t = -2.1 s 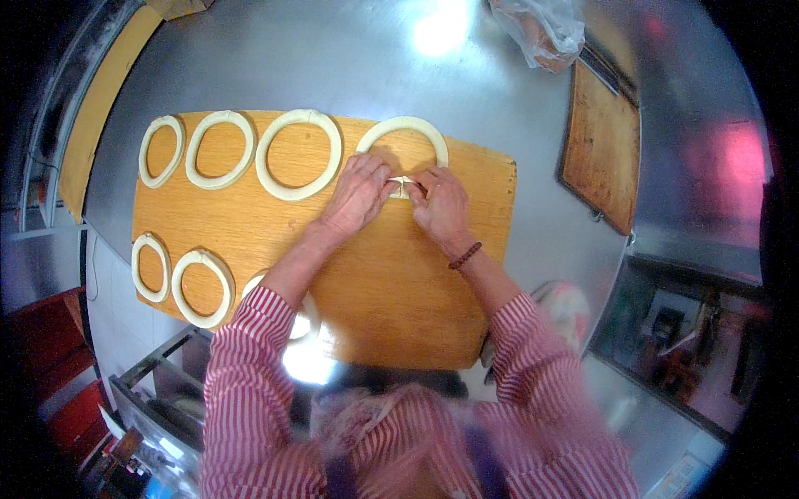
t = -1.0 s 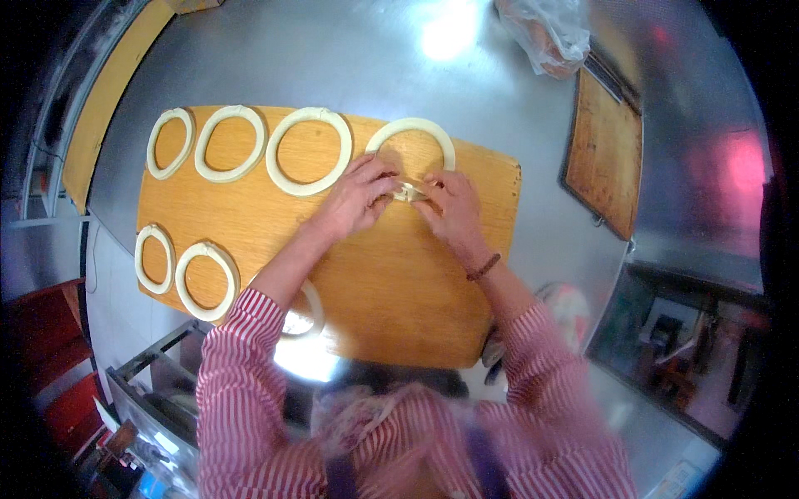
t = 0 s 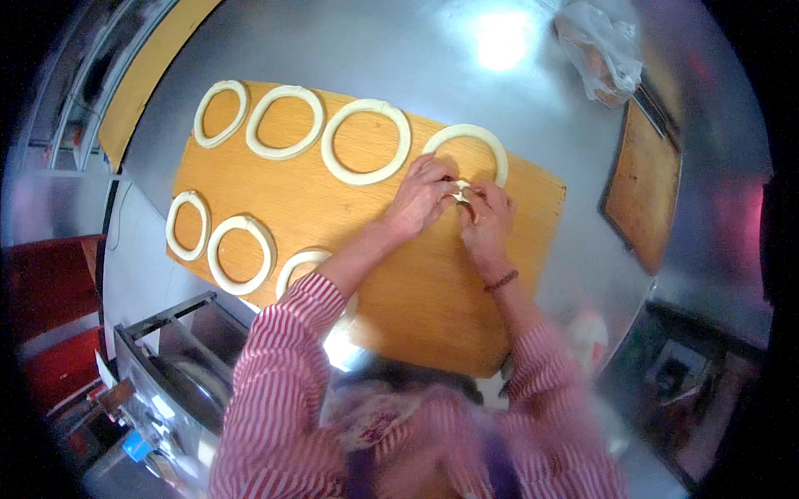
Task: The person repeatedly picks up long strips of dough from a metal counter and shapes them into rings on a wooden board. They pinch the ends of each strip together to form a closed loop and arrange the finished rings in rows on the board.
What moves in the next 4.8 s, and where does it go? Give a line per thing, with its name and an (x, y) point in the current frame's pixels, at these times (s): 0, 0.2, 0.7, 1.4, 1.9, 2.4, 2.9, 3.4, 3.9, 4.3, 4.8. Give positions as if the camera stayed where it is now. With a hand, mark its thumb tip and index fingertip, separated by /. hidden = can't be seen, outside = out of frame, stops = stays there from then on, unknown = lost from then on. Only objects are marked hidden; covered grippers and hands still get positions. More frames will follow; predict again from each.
pale dough ring: (469, 130) (464, 129) (465, 128) (468, 131) (441, 216) (436, 218) (438, 215) (429, 195) (472, 221) hidden hidden
left hand: (449, 200)/(457, 188) (435, 196)/(453, 186) (439, 192)/(465, 174) (435, 142)/(438, 118) (408, 159)/(421, 141) (453, 141)/(463, 125) (429, 191)/(432, 184) (374, 291)/(375, 274) (285, 412)/(266, 404) (252, 457)/(241, 465) (254, 446)/(244, 450)
right hand: (462, 206)/(464, 194) (456, 204)/(460, 193) (448, 227)/(453, 207) (488, 159)/(499, 151) (491, 184)/(496, 169) (466, 154)/(475, 137) (453, 227)/(456, 206) (434, 181)/(441, 162) (385, 228)/(385, 211) (225, 432)/(213, 429) (223, 433)/(216, 433)

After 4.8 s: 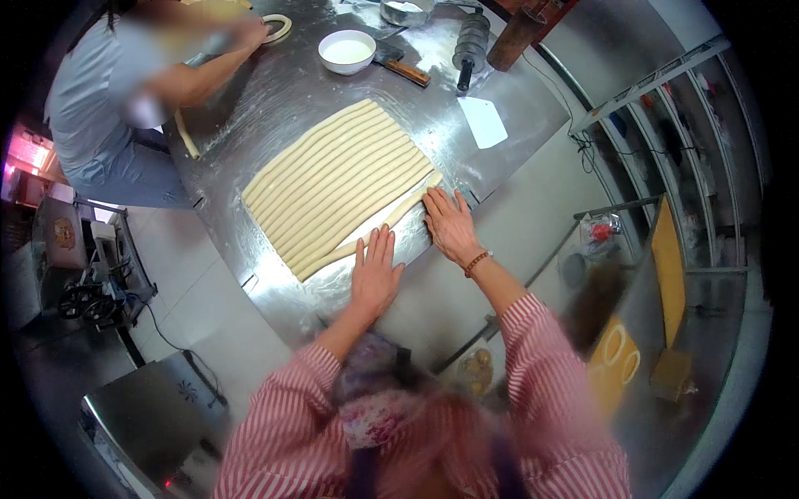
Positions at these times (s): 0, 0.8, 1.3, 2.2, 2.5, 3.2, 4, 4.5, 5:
pale dough strip: (381, 228) (435, 310) (528, 474) (531, 460) (533, 462) (532, 460) stops
left hand: (400, 264)/(387, 231) (377, 290)/(378, 281) (531, 441)/(540, 441) (530, 443)/(539, 439) (534, 446)/(540, 449) (512, 447)/(512, 453) (517, 437)/(529, 433) (524, 432)/(532, 430) (523, 438)/(534, 433)
right hand: (429, 216)/(427, 196) (476, 346)/(479, 341) (511, 492)/(514, 489) (504, 473)/(500, 475) (508, 474)/(508, 475) (498, 468)/(502, 466) (526, 446)/(533, 442) (528, 438)/(531, 436) (500, 483)/(504, 483)

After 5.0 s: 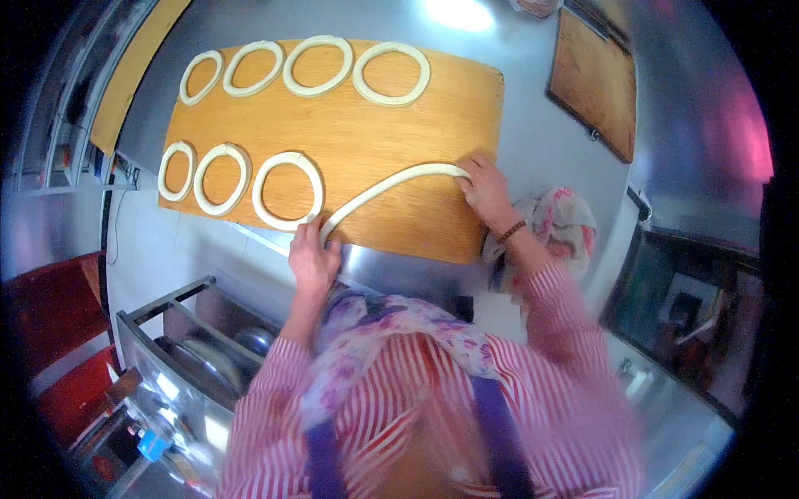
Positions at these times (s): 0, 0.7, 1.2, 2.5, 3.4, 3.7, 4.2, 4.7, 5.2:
pale dough strip: (388, 182) (382, 165) stops
left hand: (336, 233)/(323, 219) (354, 194)/(350, 183) (350, 239)/(362, 229) (377, 232)/(378, 217) (370, 222)/(367, 215) (373, 223)/(370, 215) (369, 227)/(373, 212) (363, 235)/(367, 219) (372, 226)/(371, 215)
right hand: (459, 180)/(459, 168) (406, 189)/(418, 174) (401, 244)/(397, 230) (387, 225)/(393, 219) (390, 227)/(394, 221) (389, 226)/(391, 221) (387, 230)/(389, 222) (386, 236)/(388, 224) (388, 228)/(388, 220)

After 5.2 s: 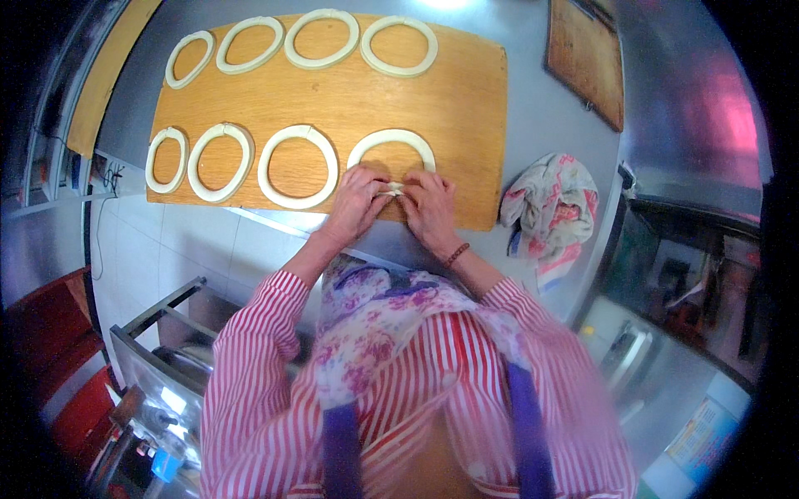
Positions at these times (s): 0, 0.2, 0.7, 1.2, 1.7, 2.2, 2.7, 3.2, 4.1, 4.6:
pale dough strip: (392, 135) (392, 135) (393, 135) (392, 135) (397, 135) (391, 197) (386, 217) stops
left hand: (387, 200)/(387, 188) (389, 200)/(388, 190) (375, 205)/(386, 186) (376, 217)/(399, 187) (371, 156)/(371, 129) (342, 188)/(354, 178) (391, 153)/(398, 127) (354, 165)/(357, 131) (291, 429)/(277, 436) (282, 421)/(272, 431)
right hand: (403, 200)/(403, 192) (402, 200)/(401, 193) (395, 207)/(400, 197) (407, 228)/(398, 212) (419, 168)/(437, 157) (431, 190)/(436, 172) (410, 160)/(422, 146) (412, 183)/(413, 155) (298, 305)/(285, 293) (240, 409)/(232, 417)

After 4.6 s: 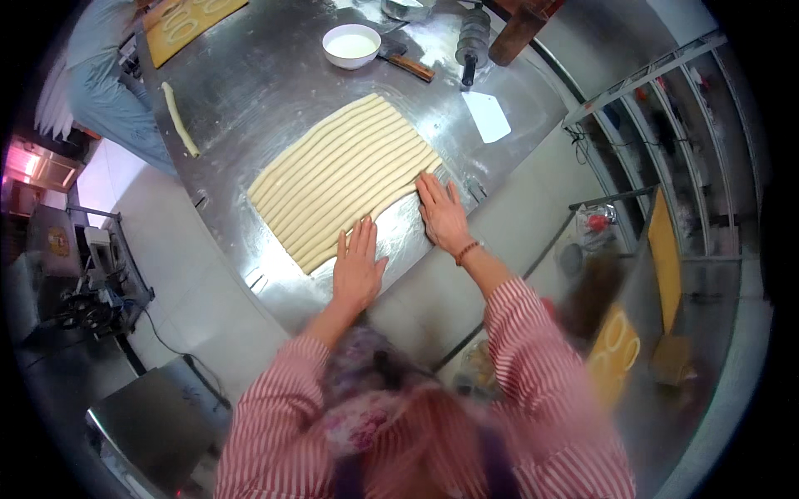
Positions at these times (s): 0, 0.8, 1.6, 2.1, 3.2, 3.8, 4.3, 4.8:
pale dough strip: (378, 210) (501, 330) (571, 462) (561, 454) (581, 446) (580, 439) stops
left hand: (386, 261)/(372, 228) (438, 280)/(453, 273) (578, 426)/(582, 430) (568, 409)/(572, 413) (575, 418)/(581, 409) (574, 412)/(576, 410) (567, 416)/(568, 421) (570, 417)/(573, 422)
right hand: (427, 207)/(421, 182) (496, 355)/(500, 347) (537, 477)/(542, 476) (560, 421)/(565, 419) (543, 460)/(536, 463) (545, 453)/(542, 453) (546, 447)/(550, 446) (550, 447)/(547, 450)

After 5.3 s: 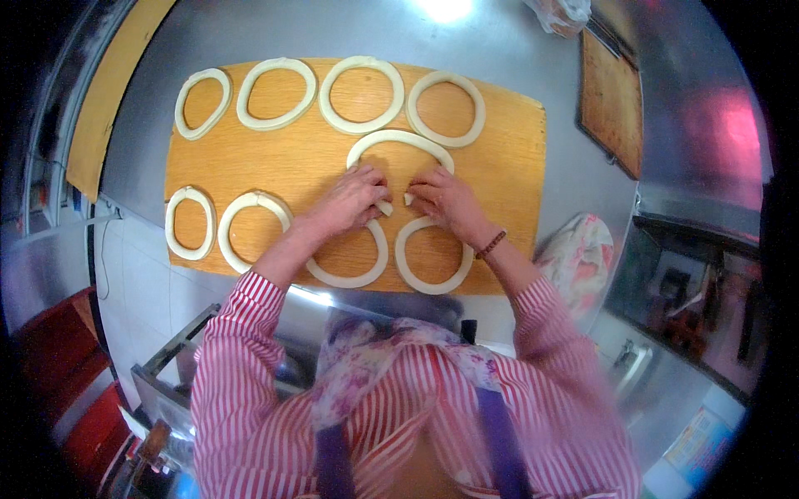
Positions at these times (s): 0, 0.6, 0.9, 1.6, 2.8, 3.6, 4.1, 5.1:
left hand: (376, 213)/(386, 200) (388, 197)/(391, 184) (389, 202)/(389, 192) (398, 209)/(394, 190) (395, 194)/(391, 187) (384, 197)/(393, 184) (389, 201)/(393, 190) (375, 201)/(392, 179)
right hand: (422, 203)/(416, 195) (402, 205)/(406, 193) (414, 213)/(410, 199) (416, 201)/(412, 189) (411, 197)/(414, 194) (401, 201)/(405, 191) (414, 208)/(415, 196) (405, 204)/(405, 195)

